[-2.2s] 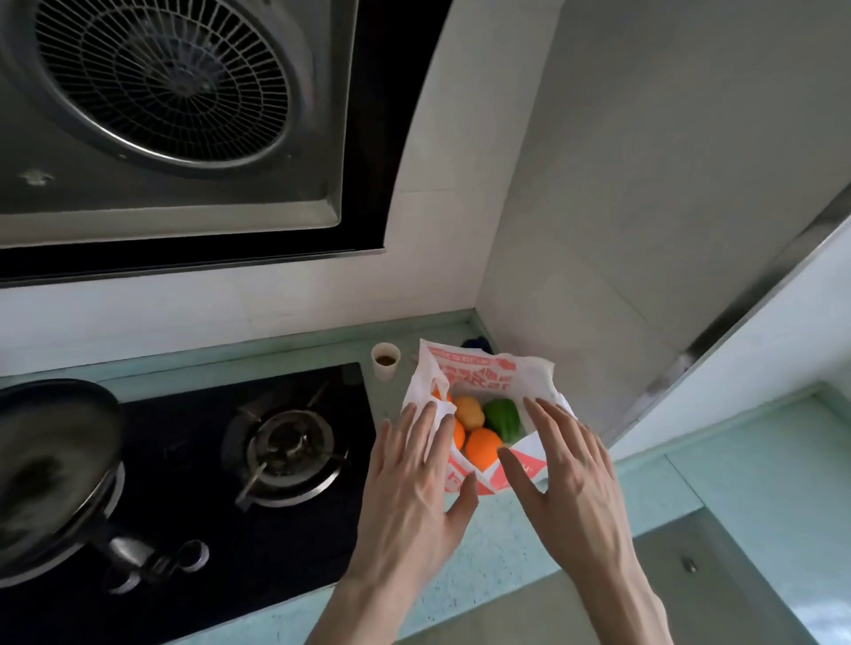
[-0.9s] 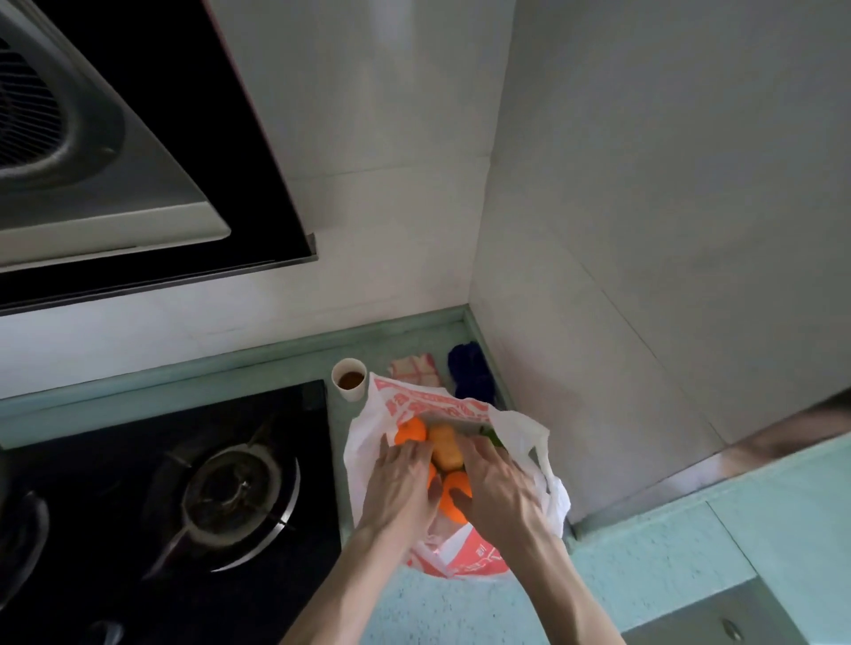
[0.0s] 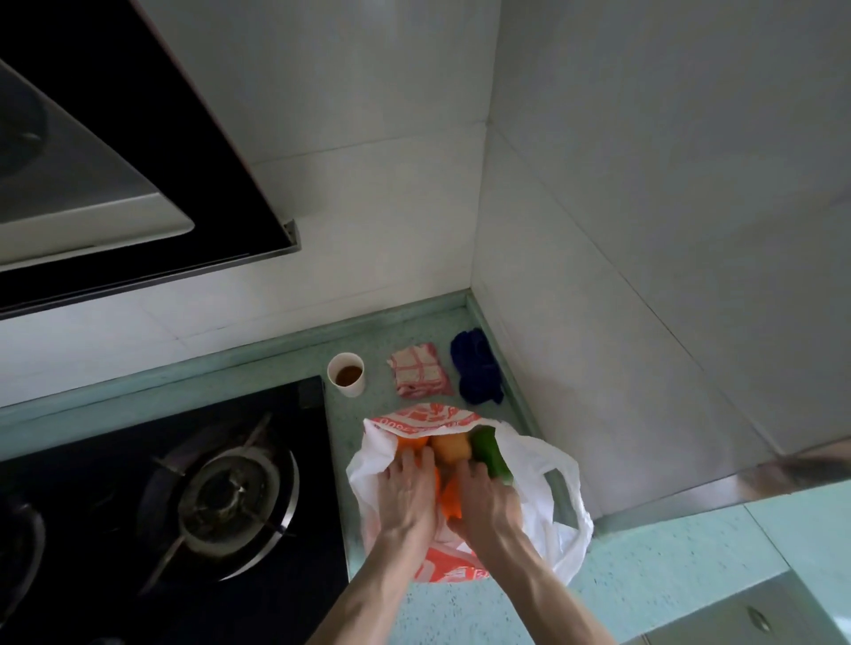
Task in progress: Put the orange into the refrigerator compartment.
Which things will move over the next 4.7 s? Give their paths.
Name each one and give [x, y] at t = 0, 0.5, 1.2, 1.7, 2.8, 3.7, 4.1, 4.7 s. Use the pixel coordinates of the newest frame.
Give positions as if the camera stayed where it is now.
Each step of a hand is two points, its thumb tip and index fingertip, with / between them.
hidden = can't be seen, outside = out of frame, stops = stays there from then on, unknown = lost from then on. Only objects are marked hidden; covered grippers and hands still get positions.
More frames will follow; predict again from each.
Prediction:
orange: [433, 481] [410, 482] outside hidden hidden hidden hidden hidden
orange: [455, 499] [456, 483] outside hidden hidden hidden hidden hidden
white plastic bag with red print: [465, 492] [460, 497] [435, 586] [435, 586] hidden hidden hidden hidden
left hand: [426, 484]/[422, 449] [432, 500]/[408, 456] outside unknown
right hand: [454, 512]/[462, 467] [441, 509]/[454, 442] outside unknown

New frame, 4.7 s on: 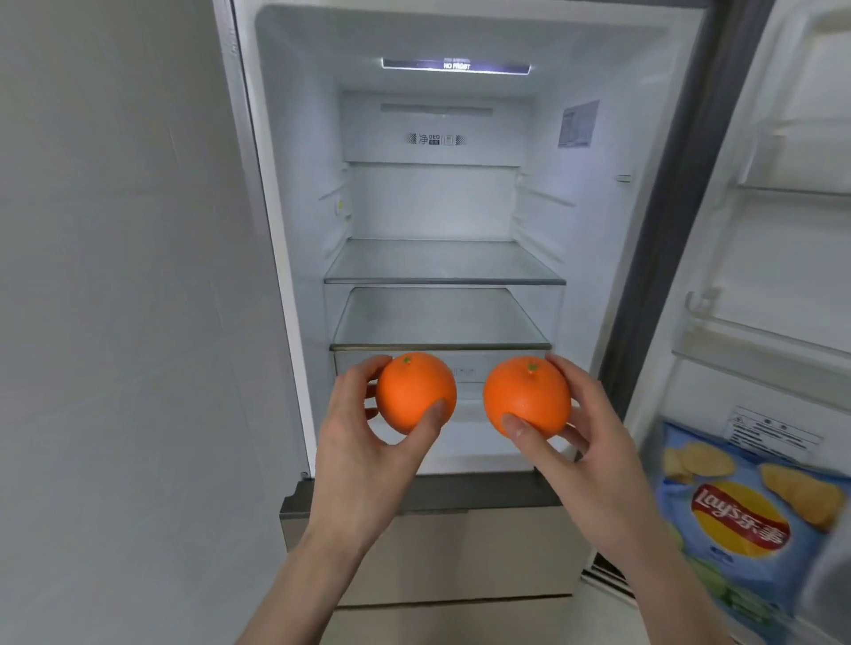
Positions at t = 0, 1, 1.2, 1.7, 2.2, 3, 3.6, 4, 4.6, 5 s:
orange: [416, 392] [389, 229] [388, 236] [387, 242] [389, 242] [382, 237] hidden hidden hidden hidden
orange: [527, 398] [449, 228] [443, 233] [430, 243] [429, 241] [418, 236] hidden hidden hidden hidden
left hand: [446, 411]/[399, 362] [405, 232]/[377, 210] [403, 240]/[377, 218] [399, 245]/[375, 227] [402, 248]/[370, 224] [420, 333]/[417, 303] [615, 498]/[637, 445] unknown
right hand: [514, 431]/[549, 356] [434, 240]/[461, 216] [430, 240]/[456, 221] [416, 249]/[439, 227] [416, 247]/[449, 219] [466, 325]/[496, 301] [713, 571]/[826, 564] unknown

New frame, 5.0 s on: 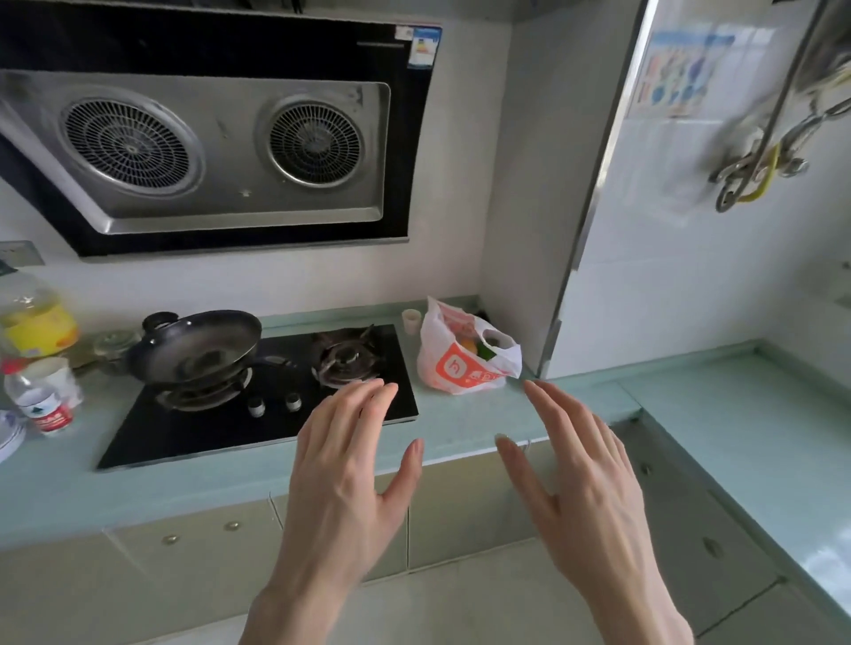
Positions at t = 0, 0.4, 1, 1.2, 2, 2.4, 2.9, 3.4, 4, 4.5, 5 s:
orange: hidden hidden [448, 332] [448, 332] [448, 332] [448, 332] [448, 332] [450, 333] [448, 338] [449, 341] [467, 327]
white plastic bag with red print: [465, 351] [465, 351] [465, 351] [465, 351] [471, 340] [467, 345] [470, 329] [464, 331] [465, 322] [465, 319] [466, 334]
left hand: [410, 439]/[390, 389] [423, 317]/[409, 293] [440, 292]/[429, 284] [446, 297]/[436, 283] [471, 322]/[474, 319] [445, 361]/[433, 339] [442, 338]/[435, 317] [440, 341]/[444, 331] [444, 340]/[444, 334] [441, 336]/[448, 325] [453, 357]/[443, 347]
right hand: [510, 440]/[529, 388] [479, 315]/[495, 291] [461, 291]/[470, 276] [461, 287]/[464, 273] [478, 322]/[480, 314] [480, 325]/[490, 304] [460, 311]/[458, 299] [447, 317]/[447, 326] [443, 338]/[451, 327] [443, 340]/[458, 327] [463, 326]/[473, 310]

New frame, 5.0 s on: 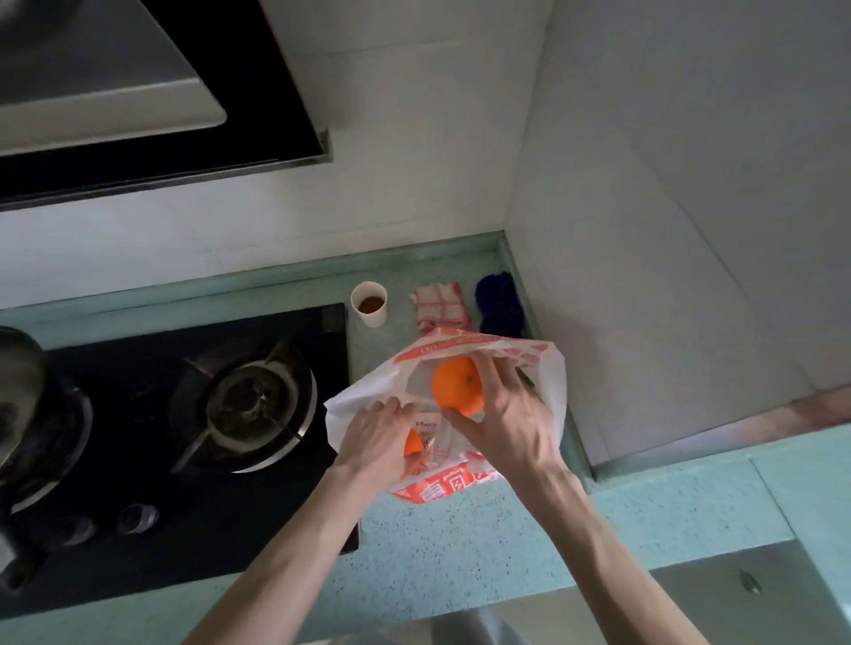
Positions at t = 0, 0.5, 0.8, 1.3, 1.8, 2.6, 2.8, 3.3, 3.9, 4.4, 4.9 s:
orange: [459, 384] [466, 400] [479, 401] [444, 373] [161, 521] hidden hidden hidden hidden hidden hidden
orange: [411, 444] [417, 450] [418, 438] [325, 447] outside hidden hidden hidden hidden hidden hidden
left hand: [426, 448]/[412, 408] [416, 472]/[412, 421] [442, 469]/[422, 408] [378, 476]/[308, 403] outside unknown
right hand: [442, 412]/[471, 360] [450, 428]/[479, 375] [463, 434]/[492, 369] [411, 418]/[453, 331] outside/[149, 470] unknown

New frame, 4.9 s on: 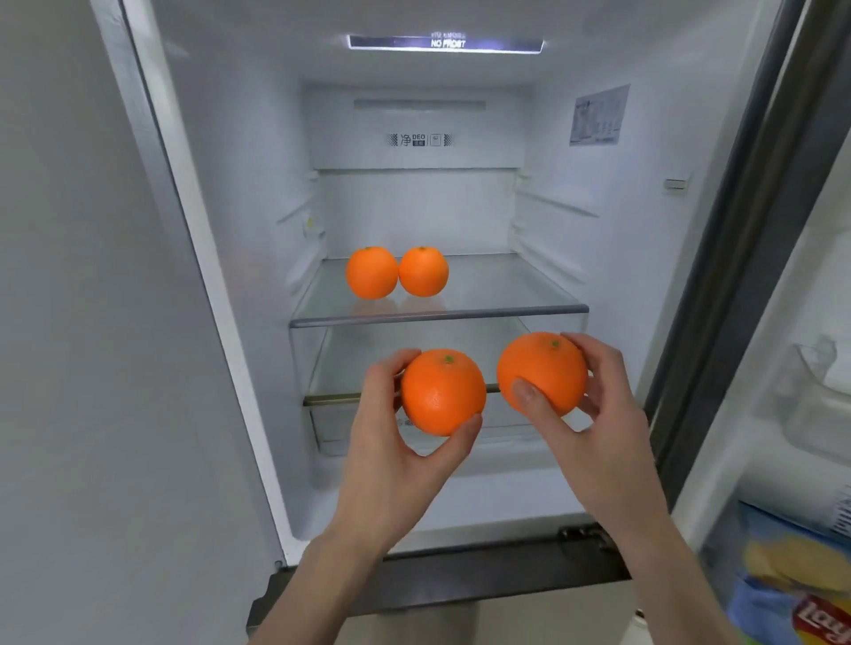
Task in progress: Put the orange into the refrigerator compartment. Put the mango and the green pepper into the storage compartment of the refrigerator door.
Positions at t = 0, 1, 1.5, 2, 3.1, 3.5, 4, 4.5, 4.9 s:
orange: [543, 374] [544, 255] [536, 271] [536, 271] [530, 272] [530, 272] hidden hidden hidden
orange: [443, 391] [494, 250] [489, 269] [489, 269] [457, 267] hidden hidden hidden hidden
left hand: [477, 423]/[426, 360] [510, 265]/[478, 233] [505, 287]/[468, 253] [503, 283]/[468, 258] [512, 443]/[500, 393] outside unknown
right hand: [523, 397]/[561, 336] [535, 249]/[568, 226] [525, 266]/[556, 244] [518, 274]/[559, 242] [549, 446]/[604, 400] outside unknown

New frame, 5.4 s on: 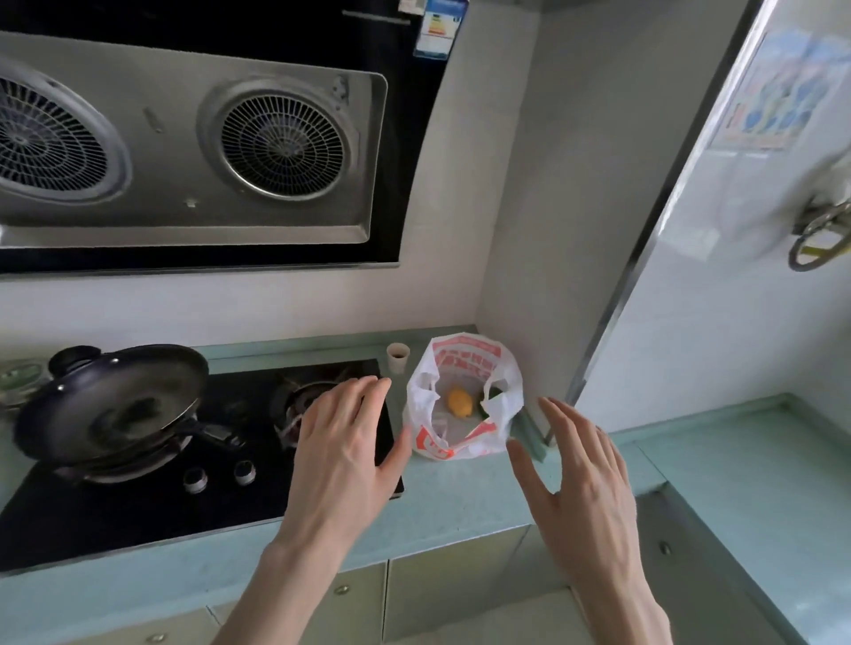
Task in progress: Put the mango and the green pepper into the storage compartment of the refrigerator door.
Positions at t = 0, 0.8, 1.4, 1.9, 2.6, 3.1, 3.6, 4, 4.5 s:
yellow mango: [460, 402] [460, 402] [460, 402] [466, 405] [470, 413] [472, 405] [452, 382] [423, 357] [309, 380]
green bell pepper: [492, 396] [492, 396] [487, 394] [483, 393] [484, 395] [482, 398] [474, 390] [484, 347] [384, 348]
white plastic bag with red print: [463, 396] [463, 396] [463, 396] [463, 408] [469, 414] [474, 406] [481, 386] stops
left hand: [404, 424]/[382, 387] [456, 363]/[450, 347] [465, 370]/[462, 359] [457, 395]/[460, 385] [454, 428]/[460, 408] [460, 411]/[467, 379] [467, 381]/[447, 361] [447, 350]/[421, 343] [341, 373]/[299, 365]
right hand: [517, 444]/[541, 406] [485, 371]/[500, 346] [472, 386]/[467, 364] [479, 389]/[482, 381] [488, 399]/[485, 381] [491, 409]/[484, 387] [468, 398]/[482, 371] [474, 356]/[488, 334] [381, 352]/[389, 323]

